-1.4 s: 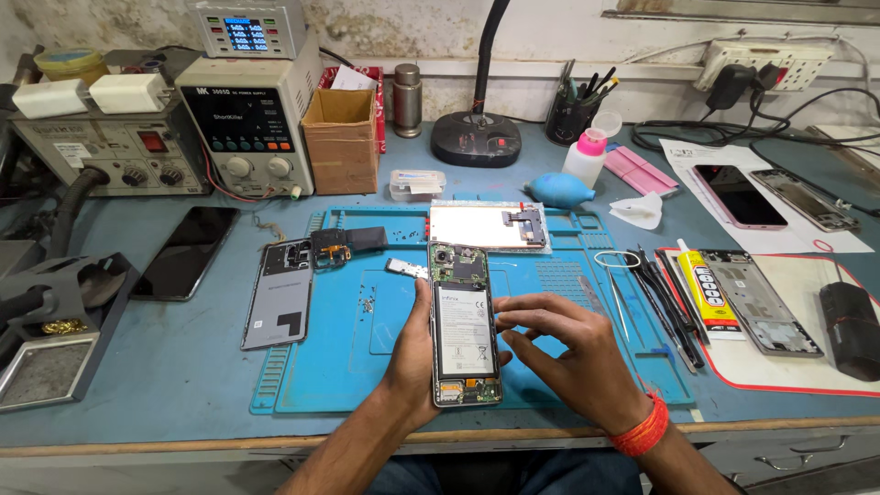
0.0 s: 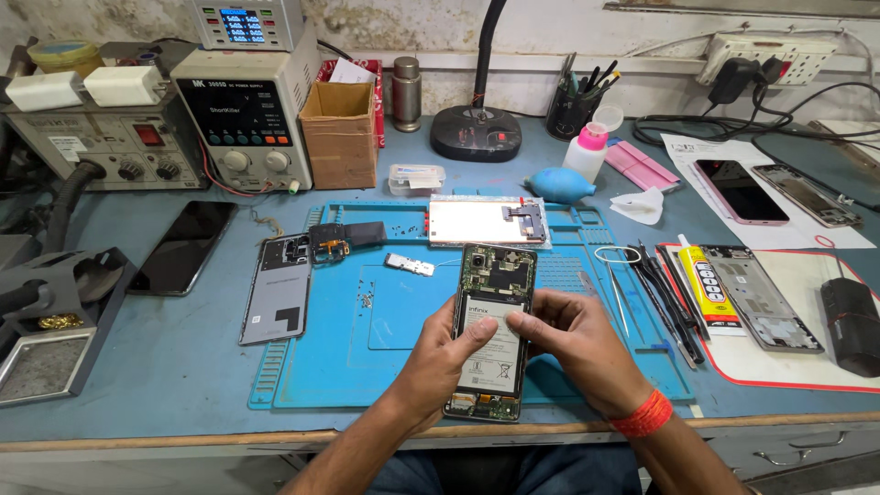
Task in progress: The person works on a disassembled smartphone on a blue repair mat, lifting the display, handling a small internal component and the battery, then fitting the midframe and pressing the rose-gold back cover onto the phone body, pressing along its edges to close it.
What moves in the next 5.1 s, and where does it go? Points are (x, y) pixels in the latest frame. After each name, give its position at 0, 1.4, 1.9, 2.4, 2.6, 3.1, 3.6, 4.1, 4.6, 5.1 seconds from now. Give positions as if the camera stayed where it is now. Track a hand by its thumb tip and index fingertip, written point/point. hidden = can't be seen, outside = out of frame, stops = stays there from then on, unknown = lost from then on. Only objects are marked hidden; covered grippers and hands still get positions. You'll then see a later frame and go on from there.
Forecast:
open smartphone body with battery: (490, 333) (501, 305) (502, 304) (498, 294) (499, 292) (500, 289) (483, 297) (478, 296) (471, 292) (450, 291)
left hand: (492, 318)/(503, 303) (492, 316)/(496, 302) (489, 320)/(494, 311) (488, 330)/(489, 307) (485, 329)/(488, 302) (488, 327)/(490, 300) (465, 294)/(491, 285) (459, 290)/(492, 280) (450, 288)/(478, 276) (481, 292)/(392, 232)
right hand: (517, 315)/(498, 316) (523, 310)/(504, 307) (525, 306)/(510, 298) (523, 320)/(505, 306) (523, 318)/(508, 301) (529, 319)/(510, 295) (512, 325)/(491, 303) (523, 318)/(508, 308) (524, 315)/(512, 306) (478, 354)/(473, 315)

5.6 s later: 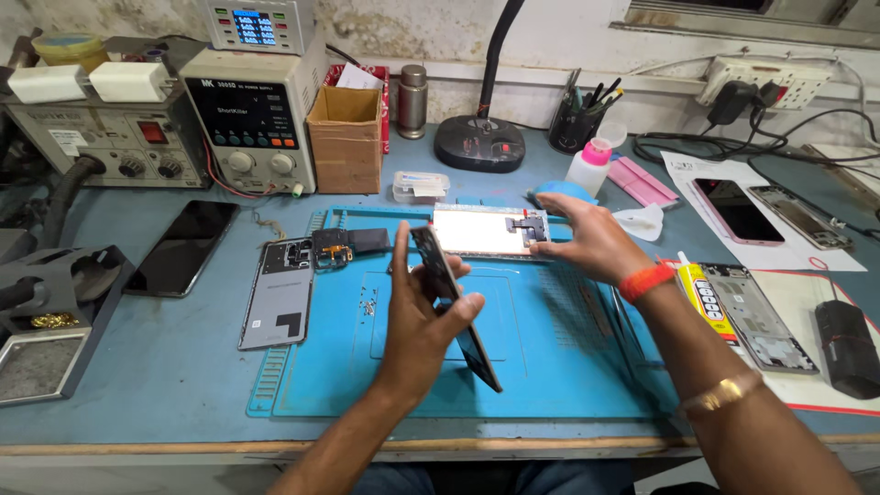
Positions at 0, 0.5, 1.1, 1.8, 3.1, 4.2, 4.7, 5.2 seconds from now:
open smartphone body with battery: (455, 305) (448, 312) (445, 317) (451, 329) (507, 340) (474, 362) (490, 382) (490, 382)
rose-gold backed display panel: (490, 231) (487, 233) (487, 238) (521, 208) (605, 244) (536, 295) (497, 307) (458, 295)
black adhesive liner piece: (532, 231) (527, 232) (526, 247) (561, 245) (587, 291) (535, 351) (503, 371) (475, 355)
left hand: (477, 300)/(401, 227) (452, 287)/(416, 232) (421, 269)/(453, 256) (407, 282)/(430, 251) (487, 366)/(444, 264) (454, 404)/(417, 321) (486, 292)/(509, 284) (454, 283)/(482, 264)
right hand: (532, 248)/(539, 192) (516, 259)/(514, 206) (515, 271)/(514, 223) (549, 223)/(551, 220) (623, 243)/(569, 232) (570, 283)/(504, 276) (542, 303)/(487, 307) (514, 330)/(512, 320)

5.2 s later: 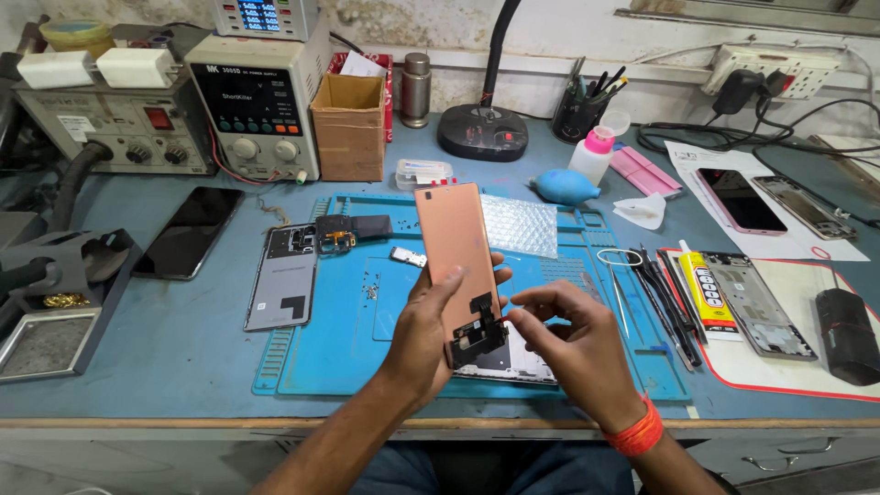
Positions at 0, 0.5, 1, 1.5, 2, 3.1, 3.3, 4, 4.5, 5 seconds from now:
rose-gold backed display panel: (461, 274) (479, 282) (485, 284) (476, 291) (451, 294) stops
black adhesive liner piece: (477, 338) (482, 354) (482, 355) (480, 363) (475, 359) (482, 352) (485, 348) (493, 334) stops
left hand: (457, 269)/(485, 251) (477, 289)/(502, 263) (483, 293)/(505, 264) (470, 284)/(502, 267) (437, 267)/(476, 272) (437, 268)/(482, 276) (438, 268)/(481, 274) (440, 267)/(472, 268) (443, 269)/(470, 267) (442, 269)/(467, 263)
right hand: (516, 316)/(515, 306) (496, 333)/(501, 317) (495, 338)/(506, 336) (494, 342)/(510, 344) (468, 395)/(470, 343) (487, 381)/(480, 345) (492, 374)/(483, 337) (503, 346)/(499, 319) (510, 339)/(504, 312) (511, 334)/(503, 310)

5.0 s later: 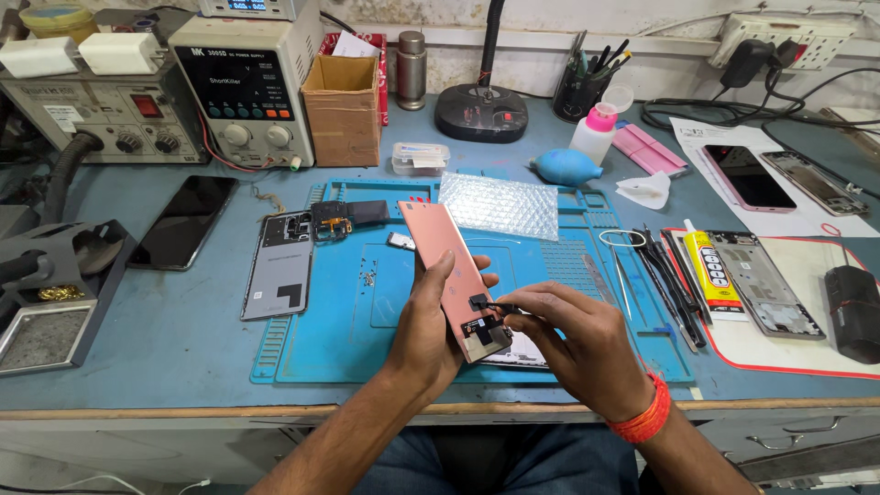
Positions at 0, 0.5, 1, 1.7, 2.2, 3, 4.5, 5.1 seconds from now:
rose-gold backed display panel: (454, 281) (457, 281) (459, 282) (462, 284) (465, 286) (468, 288) (497, 305) (520, 330)
black adhesive liner piece: (496, 319) (499, 318) (500, 308) (502, 305) (503, 304) (503, 305) (487, 378) (492, 401)
left hand: (442, 255)/(468, 249) (446, 257)/(470, 250) (450, 258)/(477, 255) (453, 260)/(485, 261) (455, 263)/(486, 263) (460, 266)/(491, 267) (459, 258)/(537, 284) (499, 287)/(562, 331)
right hand: (513, 320)/(505, 296) (518, 319)/(507, 295) (518, 316)/(511, 294) (523, 315)/(514, 291) (531, 310)/(519, 286) (538, 308)/(521, 286) (561, 271)/(565, 239) (571, 267)/(574, 255)

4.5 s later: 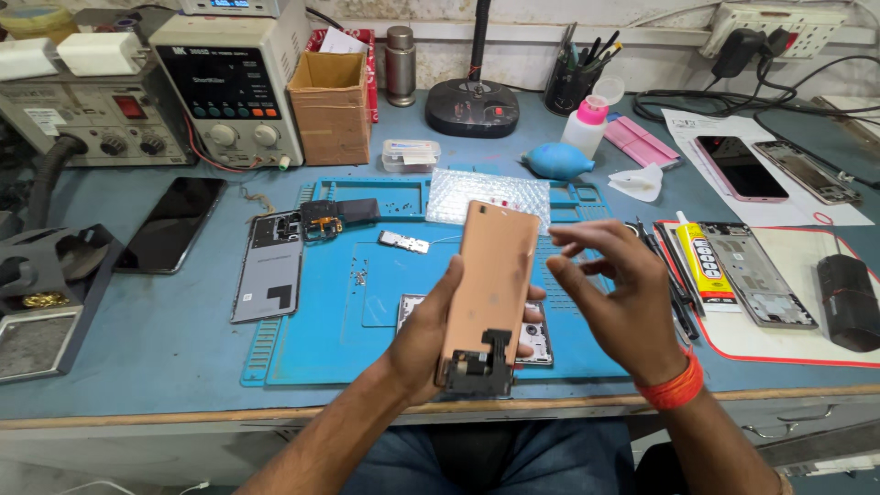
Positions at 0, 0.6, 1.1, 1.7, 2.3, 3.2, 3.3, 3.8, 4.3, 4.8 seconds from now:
rose-gold backed display panel: (488, 300) (512, 324) (499, 310) (487, 294) (459, 277) (451, 268) (450, 269) (479, 291) (484, 296) (460, 282)
black adhesive liner piece: (480, 373) (485, 396) (477, 384) (472, 368) (459, 348) (452, 336) (451, 337) (468, 364) (472, 370) (451, 350)
left hand: (448, 253)/(529, 277) (490, 282)/(555, 324) (470, 267)/(538, 288) (457, 259)/(516, 277) (422, 240)/(498, 263) (406, 228)/(487, 253) (407, 229)/(489, 254) (440, 251)/(518, 278) (452, 258)/(520, 281) (444, 252)/(482, 265)
right hand: (552, 264)/(555, 232) (562, 259)/(564, 247) (557, 266)/(566, 254) (524, 291)/(533, 283) (506, 312)/(515, 307) (531, 317)/(535, 311) (537, 307)/(542, 300) (560, 276)/(562, 269) (521, 307)/(536, 238) (495, 323)/(507, 313)

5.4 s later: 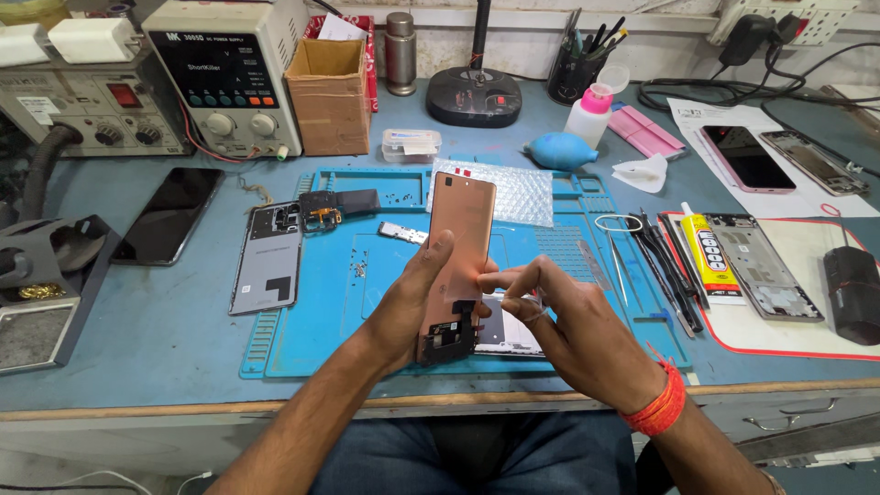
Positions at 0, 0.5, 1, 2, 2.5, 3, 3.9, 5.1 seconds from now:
rose-gold backed display panel: (457, 268) (457, 268) (456, 267) (439, 259) (466, 276) (482, 289) (472, 285) (415, 239)
black adhesive liner piece: (450, 338) (450, 338) (451, 337) (593, 278) (588, 273) (579, 266) stops
clear protective film: hidden hidden hidden hidden (473, 213) (500, 222) (484, 246) (601, 232)
left hand: (440, 233)/(486, 268) (442, 234)/(488, 269) (441, 232)/(485, 257) (400, 217)/(479, 253) (413, 227)/(508, 269) (440, 239)/(523, 281) (434, 233)/(513, 260) (357, 194)/(450, 220)
right hand: (506, 303)/(516, 296) (514, 303)/(520, 297) (517, 303)/(527, 297) (619, 209)/(614, 204) (522, 237)/(521, 195) (500, 206)/(495, 198) (495, 267)/(496, 251) (636, 197)/(634, 198)

